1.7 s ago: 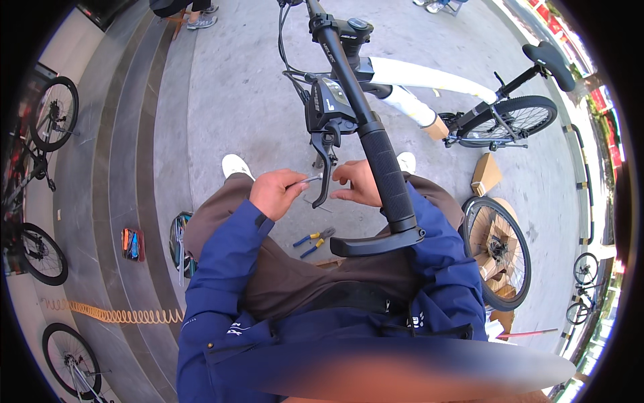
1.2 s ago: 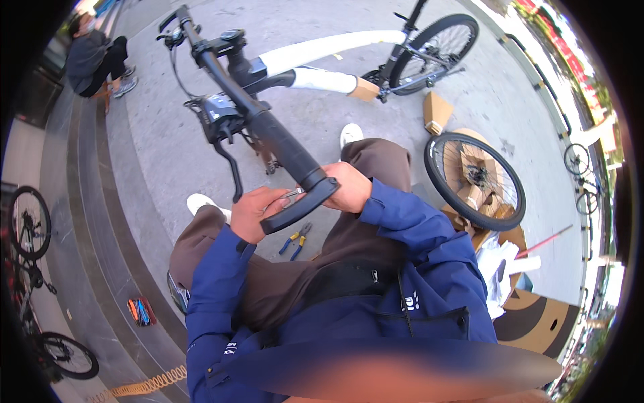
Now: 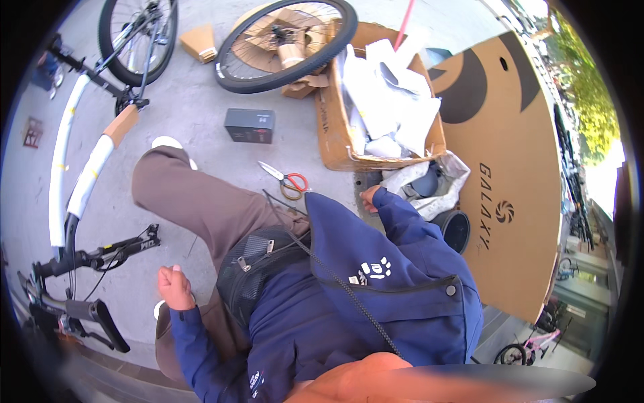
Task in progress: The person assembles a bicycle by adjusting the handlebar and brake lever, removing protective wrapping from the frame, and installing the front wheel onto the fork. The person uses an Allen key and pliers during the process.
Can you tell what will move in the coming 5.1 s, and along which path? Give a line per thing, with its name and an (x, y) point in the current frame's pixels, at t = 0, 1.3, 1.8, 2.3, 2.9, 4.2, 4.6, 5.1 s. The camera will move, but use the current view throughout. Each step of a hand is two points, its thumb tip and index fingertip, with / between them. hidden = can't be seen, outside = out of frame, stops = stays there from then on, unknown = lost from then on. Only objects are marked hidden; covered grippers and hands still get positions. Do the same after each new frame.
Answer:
left hand: (175, 264)/(173, 280) (128, 393)/(134, 390) (134, 379)/(151, 379) (183, 277)/(177, 275) (165, 280)/(156, 273) (169, 286)/(159, 278) unknown
right hand: (361, 192)/(363, 200) (127, 217)/(123, 217) (125, 215)/(123, 212) (127, 221)/(125, 213) (82, 183)/(85, 180) (78, 150)/(80, 158) (68, 145)/(71, 150) (66, 148)/(70, 149)

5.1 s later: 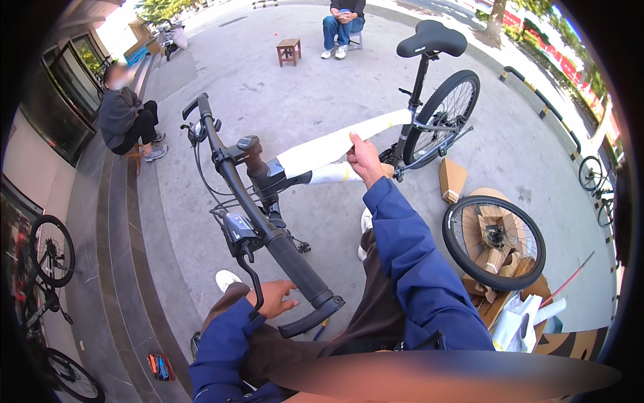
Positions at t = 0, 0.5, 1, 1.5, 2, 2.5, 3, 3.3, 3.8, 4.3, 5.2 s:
right hand: (350, 131)/(350, 135) (386, 118)/(382, 128) (385, 118)/(382, 120) (387, 118)/(384, 120) (387, 118)/(386, 120) (387, 119)/(382, 125) (387, 120)/(387, 125) (393, 119)/(390, 130) (391, 117)/(382, 128) stops

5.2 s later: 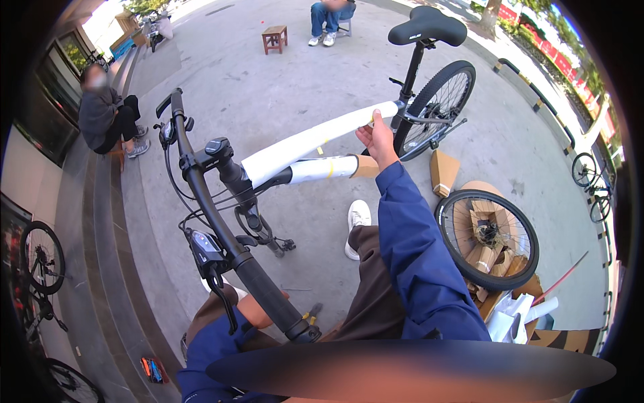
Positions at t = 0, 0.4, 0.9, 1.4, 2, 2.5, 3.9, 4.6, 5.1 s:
long white protective wrap: (320, 135) (319, 135) (323, 135) (322, 135) (322, 136) (320, 137) (324, 136) (331, 133) (467, 161)
right hand: (375, 111)/(366, 118) (371, 115)/(362, 118) (372, 116)/(364, 118) (375, 112)/(356, 115) (374, 116)/(356, 114) (366, 113)/(358, 113) (367, 113)/(355, 112) (373, 105)/(376, 106) (499, 153)/(502, 141)

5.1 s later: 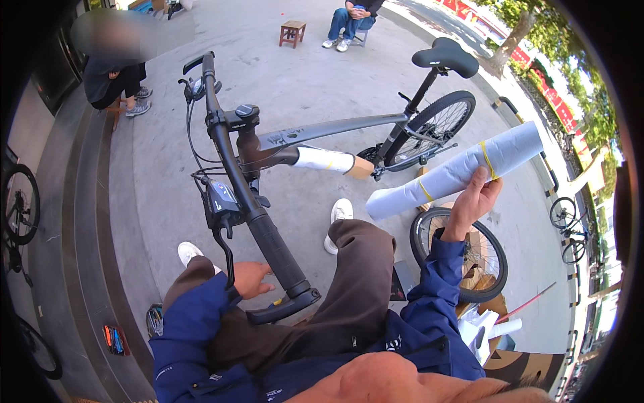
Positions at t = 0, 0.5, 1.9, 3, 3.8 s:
long white protective wrap: (458, 172) (557, 295) (462, 327) hidden hidden
left hand: (270, 289)/(270, 272) (258, 280)/(257, 266) (259, 271)/(251, 266) outside/(259, 397) outside
right hand: (486, 169)/(489, 162) (557, 298)/(564, 299) (453, 318)/(453, 319) (324, 220)/(322, 216) (331, 214)/(331, 213)

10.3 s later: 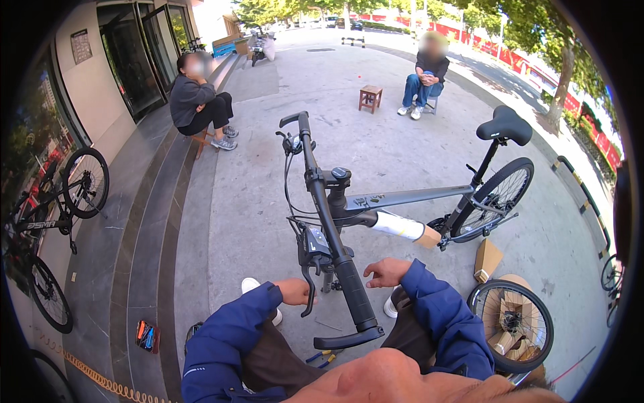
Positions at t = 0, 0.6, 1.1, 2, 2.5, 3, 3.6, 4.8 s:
left hand: (318, 302)/(313, 296) (317, 302)/(313, 296) (316, 304)/(312, 297) (303, 304)/(307, 296) (301, 304)/(304, 296) (299, 304)/(303, 298) (302, 301)/(303, 294) (306, 302)/(302, 295)
right hand: (368, 286)/(367, 275) (367, 286)/(367, 275) (366, 284)/(366, 273) (385, 229)/(386, 216) (386, 240)/(385, 233) (379, 264)/(381, 237) (379, 252)/(384, 235) (392, 259)/(396, 250)

